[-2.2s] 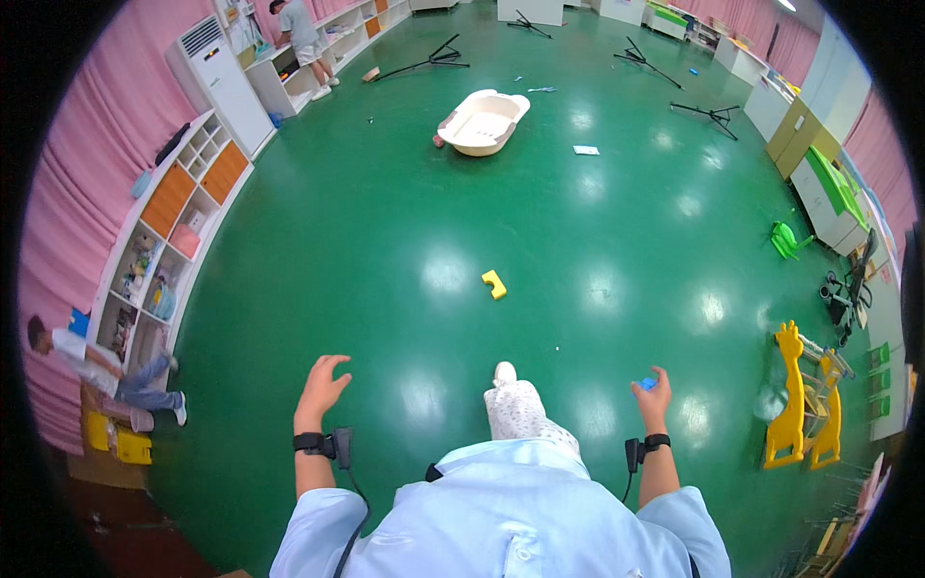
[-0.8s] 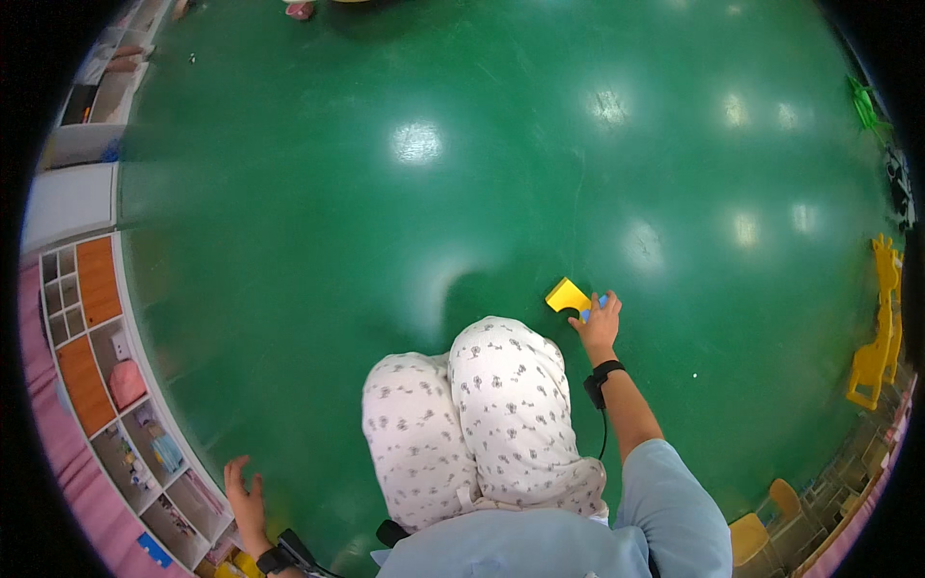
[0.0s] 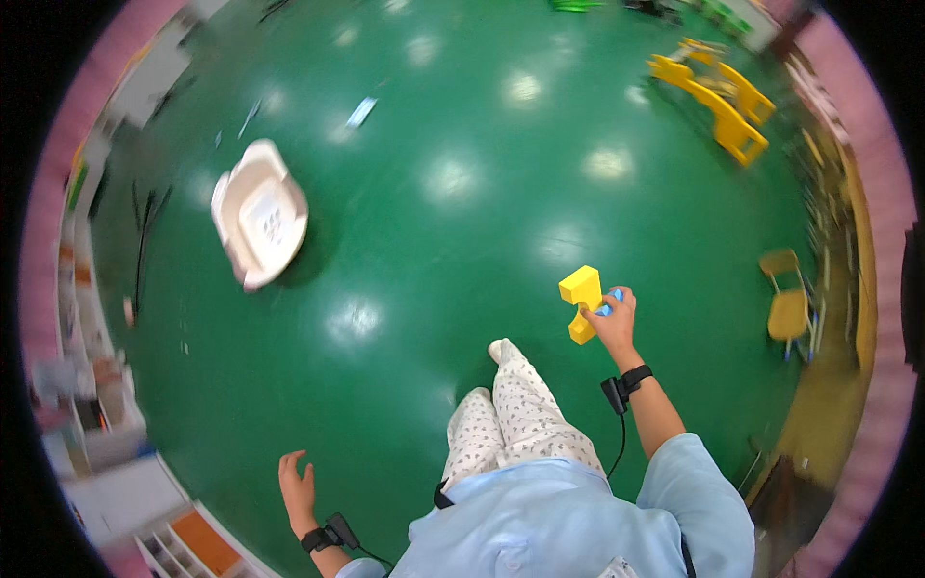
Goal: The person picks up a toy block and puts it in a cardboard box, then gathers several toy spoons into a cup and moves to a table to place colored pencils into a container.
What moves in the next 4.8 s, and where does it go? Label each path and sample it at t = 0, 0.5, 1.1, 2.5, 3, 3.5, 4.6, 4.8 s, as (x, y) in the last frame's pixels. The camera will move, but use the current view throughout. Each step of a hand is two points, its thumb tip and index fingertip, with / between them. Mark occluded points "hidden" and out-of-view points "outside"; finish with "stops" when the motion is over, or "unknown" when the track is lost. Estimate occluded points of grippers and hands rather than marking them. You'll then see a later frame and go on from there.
yellow toy block: (582, 301) (633, 353) (635, 485) outside outside (731, 546) hidden hidden
small blue toy: (610, 303) (637, 381) (622, 501) outside outside (730, 547) hidden hidden
left hand: (307, 468)/(301, 454) (411, 182)/(422, 173) (674, 261)/(684, 262) (783, 430)/(788, 437) (794, 452)/(798, 454) (776, 467)/(783, 464) (675, 454)/(681, 439) (672, 434)/(673, 420)
right hand: (584, 313)/(599, 302) (619, 363)/(634, 372) (628, 480)/(630, 496) (709, 577)/outside outside (728, 572)/(723, 573) (778, 377)/(784, 368) (770, 331)/(776, 319)

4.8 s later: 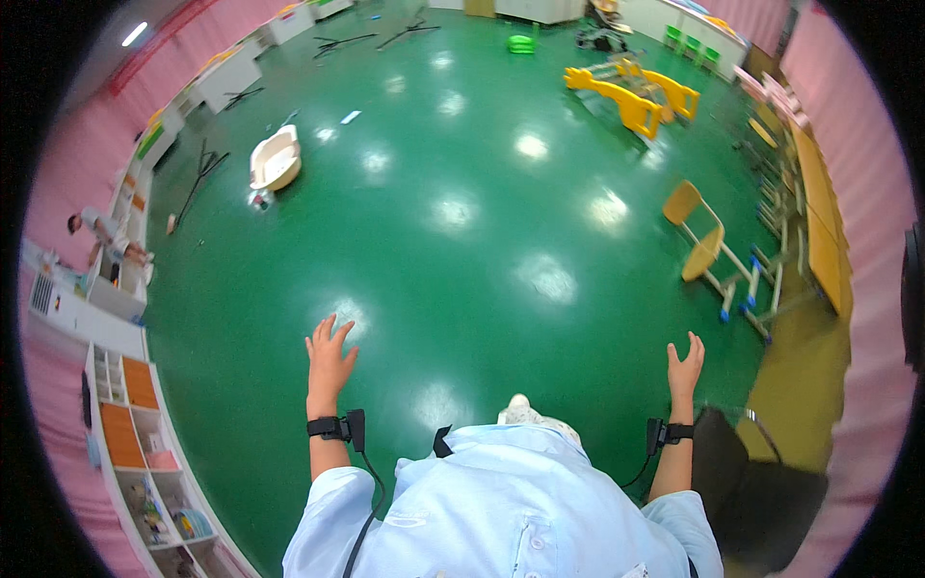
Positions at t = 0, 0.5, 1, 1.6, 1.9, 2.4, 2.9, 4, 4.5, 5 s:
left hand: (357, 351)/(352, 324) (339, 256)/(328, 237) (354, 149)/(339, 131) (311, 142)/(292, 136) (279, 136)/(262, 131) (246, 162)/(230, 165) (195, 201)/(183, 202) (152, 189)/(150, 181) (158, 192)/(158, 184) (174, 218)/(176, 211)
right hand: (672, 347)/(691, 333) (596, 169)/(607, 153) (552, 94)/(561, 82) (442, 59)/(444, 49) (392, 59)/(392, 49) (307, 88)/(305, 82) (249, 130)/(247, 125) (224, 143)/(228, 137) (236, 167)/(242, 162) (261, 210)/(268, 205)

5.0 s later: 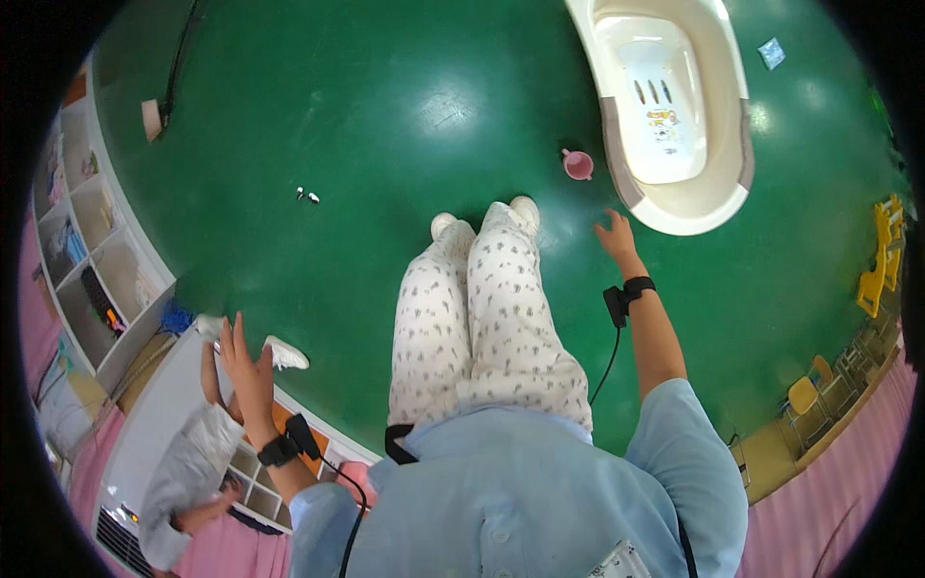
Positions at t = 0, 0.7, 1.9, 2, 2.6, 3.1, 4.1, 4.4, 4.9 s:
pink two-handled cup: (578, 165) (589, 194) hidden hidden hidden hidden hidden hidden hidden
left hand: (262, 357)/(237, 323) (274, 296)/(256, 259) unknown
right hand: (594, 230)/(607, 209) (579, 221)/(586, 212) unknown

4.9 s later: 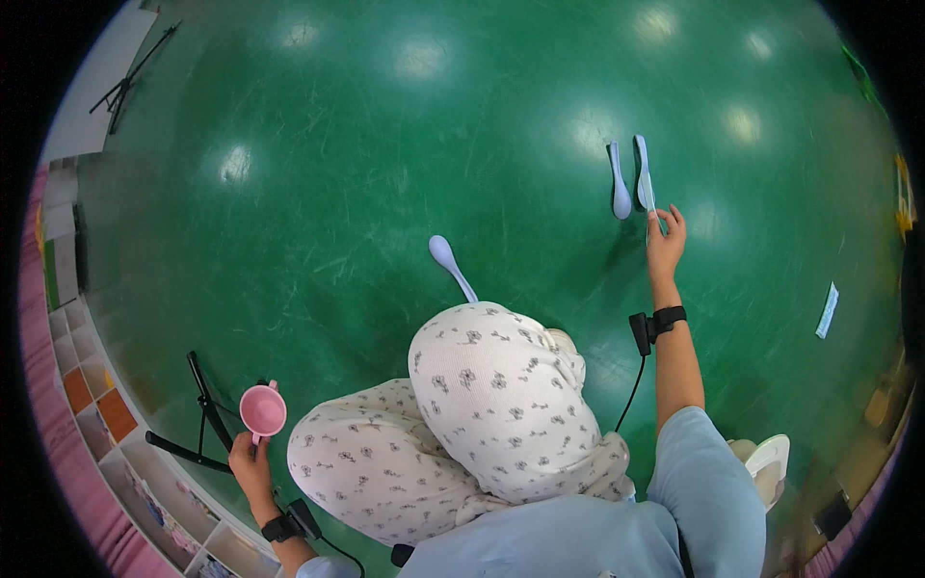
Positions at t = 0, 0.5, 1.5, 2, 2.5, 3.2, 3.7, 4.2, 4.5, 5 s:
pink two-handled cup: (263, 410) (279, 451) (275, 429) (264, 419) (223, 302) hidden hidden hidden hidden hidden
pale mint toy spoon: (649, 198) (642, 174) hidden hidden (707, 198) hidden hidden hidden hidden hidden
lavender toy spoon: (643, 169) (654, 169) (485, 280) (504, 256) (786, 223) hidden hidden hidden hidden hidden
lavender toy spoon: (619, 182) (619, 182) (482, 279) (506, 254) (740, 201) hidden hidden hidden hidden hidden
lavender toy spoon: (449, 264) (449, 264) (449, 264) (504, 239) (690, 168) hidden hidden hidden hidden hidden
left hand: (265, 439)/(255, 440) (288, 478)/(279, 481) (280, 458)/(271, 459) (270, 446)/(260, 446) (211, 351)/(198, 343) unknown
right hand: (652, 213)/(655, 213) (645, 196)/(657, 186) (505, 283)/(512, 273) (536, 249)/(537, 241) (641, 202)/(632, 229) unknown

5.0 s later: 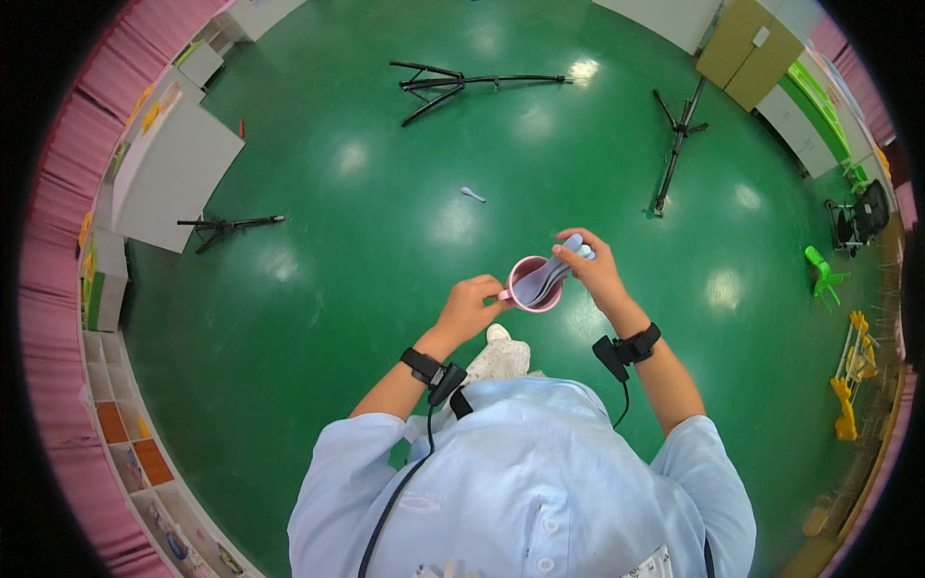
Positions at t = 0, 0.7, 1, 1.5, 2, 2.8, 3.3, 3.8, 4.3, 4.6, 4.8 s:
pink two-handled cup: (535, 283) (404, 173) (376, 182) (370, 202) (375, 130) (513, 23) (579, 11) outside outside outside outside
pale mint toy spoon: hidden (425, 176) (382, 182) (362, 199) (384, 130) (507, 61) (596, 30) (619, 2) outside outside outside
lavender toy spoon: (567, 266) (429, 178) (386, 181) (366, 200) (388, 128) (511, 61) (601, 31) (623, 3) outside outside outside
lavender toy spoon: (558, 267) (419, 177) (377, 183) (358, 200) (380, 131) hidden hidden hidden hidden hidden hidden
lavender toy spoon: (546, 273) (413, 186) (374, 190) (358, 207) (378, 140) (532, 43) hidden hidden hidden hidden hidden
lavender toy spoon: (473, 194) (473, 194) (473, 194) (499, 220) (508, 132) (529, 3) (583, 24) outside outside outside outside
left hand: (510, 302)/(504, 296) (391, 201)/(388, 196) (371, 212)/(368, 211) (373, 227)/(371, 228) (376, 159)/(372, 164) (493, 61)/(488, 61) (556, 37)/(554, 38) (589, 4)/(585, 5) outside outside outside
right hand: (554, 249)/(557, 236) (531, 177)/(533, 181) (516, 207)/(519, 209) (515, 246)/(518, 238) (526, 146)/(526, 143) (535, 3)/(535, 1) (657, 33)/(661, 28) (706, 32)/(709, 32) (741, 34)/(743, 34) (741, 23)/(743, 22) (741, 20)/(743, 20)

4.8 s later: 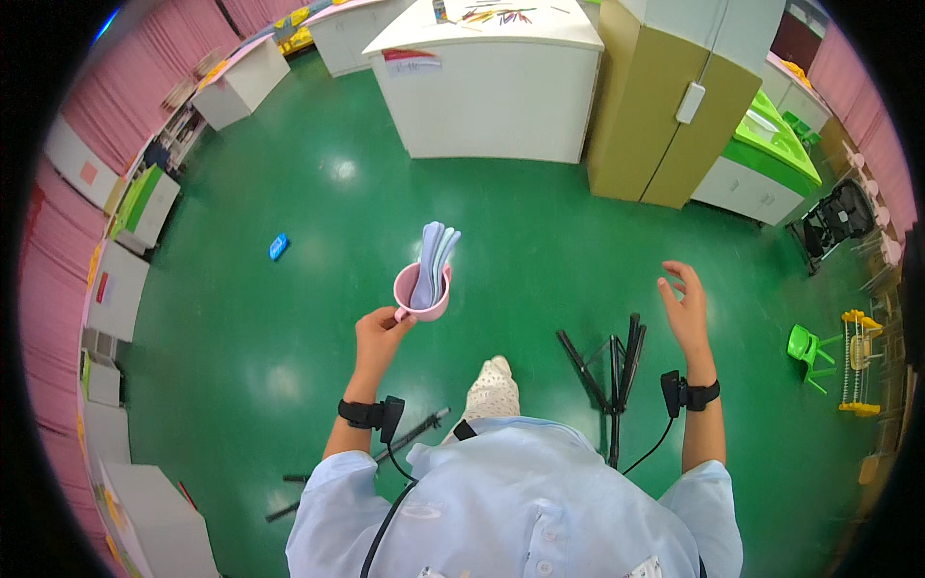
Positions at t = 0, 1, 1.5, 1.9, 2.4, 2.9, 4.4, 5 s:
pink two-handled cup: (422, 292) (515, 52) (551, 33) (574, 36) (572, 41) (567, 31) stops
pale mint toy spoon: (441, 254) (525, 51) hidden hidden hidden hidden hidden hidden
lavender toy spoon: (448, 253) (528, 50) hidden hidden hidden hidden hidden hidden
lavender toy spoon: (426, 267) (520, 43) (555, 26) (577, 28) (576, 32) (572, 23) stops
light orange pencil: hidden (468, 31) (468, 31) (468, 31) (468, 31) (468, 31) (475, 50) outside
left hand: (414, 320)/(408, 325) (507, 69)/(503, 73) (548, 47)/(545, 50) (570, 49)/(567, 53) (571, 57)/(565, 54) (526, 46)/(519, 39) (433, 33)/(426, 21) (448, 32)/(448, 25)
right hand: (661, 286)/(665, 270) (625, 84)/(627, 75) (603, 54)/(605, 50) (603, 46)/(604, 43) (602, 50)/(601, 45) (580, 46)/(578, 43) (480, 54)/(480, 50) (464, 2)/outside

